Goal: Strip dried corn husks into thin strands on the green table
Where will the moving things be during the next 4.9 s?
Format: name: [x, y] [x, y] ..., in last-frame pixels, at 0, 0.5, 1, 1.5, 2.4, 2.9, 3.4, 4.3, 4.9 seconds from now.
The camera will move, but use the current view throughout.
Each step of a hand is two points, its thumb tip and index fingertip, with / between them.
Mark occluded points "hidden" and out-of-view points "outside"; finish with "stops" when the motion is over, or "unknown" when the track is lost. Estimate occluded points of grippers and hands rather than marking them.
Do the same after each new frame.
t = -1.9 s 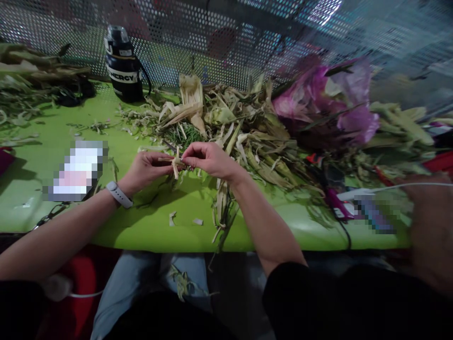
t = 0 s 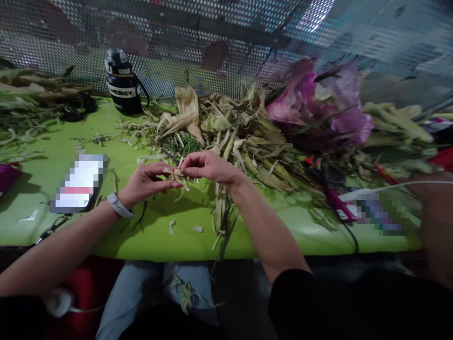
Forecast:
small knotted corn husk piece: [178, 174] [175, 172] [173, 169] [169, 165] [170, 170] [173, 158] [170, 161] stops
left hand: [179, 189]/[181, 176] [177, 181]/[175, 174] [176, 177]/[175, 171] [172, 172]/[172, 169] [175, 178]/[174, 183] [168, 168]/[166, 168] [166, 172]/[169, 174] [169, 165]/[174, 167] [169, 167]/[164, 176]
right hand: [181, 174]/[181, 174] [179, 173]/[182, 173] [175, 173]/[177, 172] [170, 174]/[173, 173] [177, 180]/[175, 181] [177, 161]/[179, 165] [170, 166]/[173, 171] [166, 169]/[166, 163] [182, 168]/[170, 153]

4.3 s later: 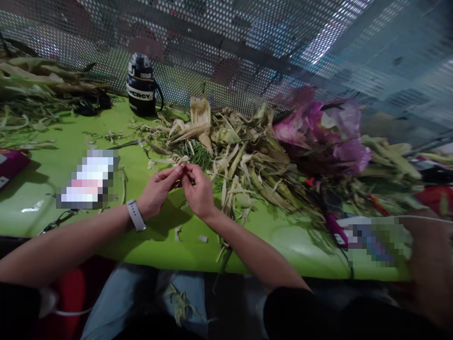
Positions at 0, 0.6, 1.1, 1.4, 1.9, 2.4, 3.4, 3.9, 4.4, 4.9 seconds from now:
small knotted corn husk piece: [182, 165] [183, 167] [186, 169] [187, 174] [189, 174] [189, 175] [188, 181] [190, 184] [188, 181] [189, 177]
left hand: [184, 170]/[188, 173] [184, 172]/[176, 180] [183, 171]/[177, 181] [185, 184]/[183, 184] [187, 178]/[180, 187] [189, 177]/[183, 187] [189, 179]/[188, 188] [192, 187]/[185, 200] [192, 185]/[186, 195] [190, 182]/[183, 193]
right hand: [180, 173]/[179, 167] [196, 174]/[186, 158] [188, 175]/[180, 165] [186, 187]/[183, 173] [189, 181]/[187, 173] [189, 182]/[186, 173] [190, 186]/[185, 178] [189, 190]/[183, 185] [189, 189]/[186, 180] [189, 189]/[185, 178]

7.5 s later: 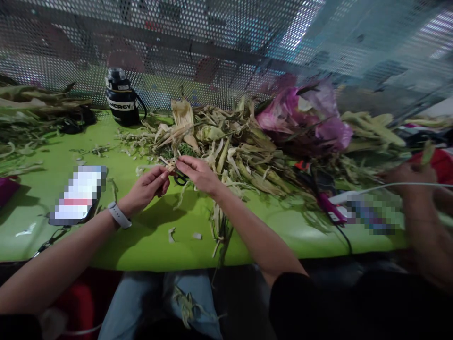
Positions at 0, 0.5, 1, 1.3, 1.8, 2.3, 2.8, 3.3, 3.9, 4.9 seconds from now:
left hand: [169, 173]/[171, 179] [170, 175]/[169, 179] [172, 175]/[170, 180] [171, 175]/[170, 178] [169, 172]/[170, 178] [171, 176]/[176, 177] [170, 176]/[173, 178] [169, 177]/[170, 181] [165, 173]/[166, 175] [164, 167]/[163, 171]
right hand: [175, 163]/[171, 165] [174, 169]/[174, 166] [172, 170]/[172, 167] [173, 169]/[172, 167] [172, 165]/[177, 171] [172, 167]/[175, 167] [172, 166]/[175, 167] [171, 174]/[172, 167] [176, 164]/[173, 167] [172, 170]/[171, 170]

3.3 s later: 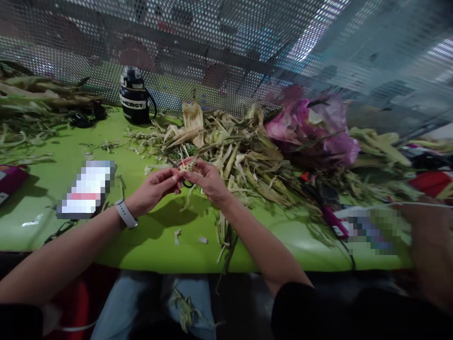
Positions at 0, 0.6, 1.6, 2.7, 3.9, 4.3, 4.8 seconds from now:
small knotted corn husk piece: [185, 167] [181, 169] [178, 164] [162, 155] [147, 148] [147, 148] [158, 154]
thin green husk strand: hidden hidden hidden hidden [173, 163] [198, 150] [176, 164]
left hand: [181, 178]/[181, 181] [176, 173]/[177, 175] [176, 167]/[174, 171] [160, 156]/[164, 160] [148, 149]/[151, 153] [148, 148]/[151, 153] [157, 157]/[160, 161]
right hand: [183, 175]/[184, 167] [188, 165]/[183, 167] [184, 171]/[182, 171] [202, 164]/[204, 166] [176, 166]/[181, 167] [200, 148]/[205, 151] [176, 166]/[183, 167]

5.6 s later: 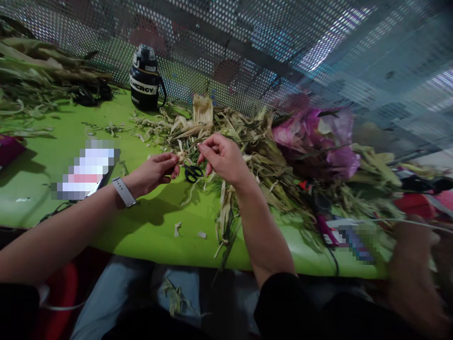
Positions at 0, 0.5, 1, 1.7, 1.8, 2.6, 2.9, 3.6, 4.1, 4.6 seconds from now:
small knotted corn husk piece: [182, 157] [198, 179] [176, 148] [178, 155] [178, 158] [206, 173] [199, 163] [184, 151] [181, 150] [178, 151]
thin green husk strand: [195, 149] [206, 163] [178, 162] [177, 162] [175, 165] [222, 160] [200, 164] [184, 156] [182, 156] [179, 157]
left hand: [182, 158]/[179, 165] [192, 183]/[193, 187] [173, 146]/[171, 155] [172, 161]/[173, 167] [172, 165]/[175, 168] [197, 181]/[198, 188] [195, 171]/[191, 175] [179, 155]/[178, 156] [178, 154]/[177, 160] [172, 153]/[171, 154]
right hand: [195, 145]/[202, 152] [208, 157]/[214, 164] [178, 171]/[181, 173] [177, 162]/[181, 170] [174, 168]/[180, 174] [197, 156]/[199, 161] [192, 155]/[194, 158] [186, 150]/[190, 158] [187, 153]/[192, 157] [184, 153]/[187, 159]

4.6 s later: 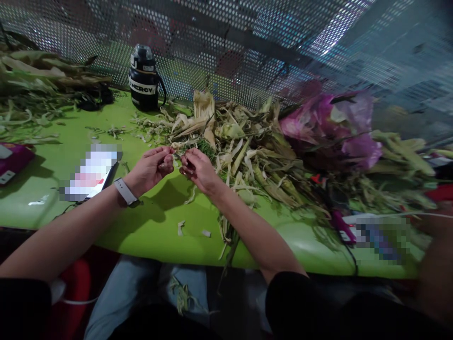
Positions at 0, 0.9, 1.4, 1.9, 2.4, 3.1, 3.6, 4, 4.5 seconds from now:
small knotted corn husk piece: [178, 149] [188, 159] [189, 177] [186, 151] [185, 149] [183, 151] [180, 150] stops
thin green husk strand: [178, 156] [189, 156] [190, 158] [192, 161] [183, 158] hidden hidden hidden hidden
left hand: [171, 152]/[170, 153] [179, 167]/[180, 169] [195, 191]/[197, 194] [179, 152]/[183, 153] [177, 150]/[179, 152] [176, 150]/[176, 151] [174, 154]/[174, 155] [178, 153]/[178, 154] [177, 152]/[177, 151]
right hand: [184, 152]/[187, 157] [189, 150]/[194, 160] [181, 166]/[183, 168] [196, 162]/[193, 159] [179, 164]/[183, 163] [178, 165]/[180, 163] [186, 149]/[188, 156] [186, 149]/[189, 158] [177, 163]/[183, 160]

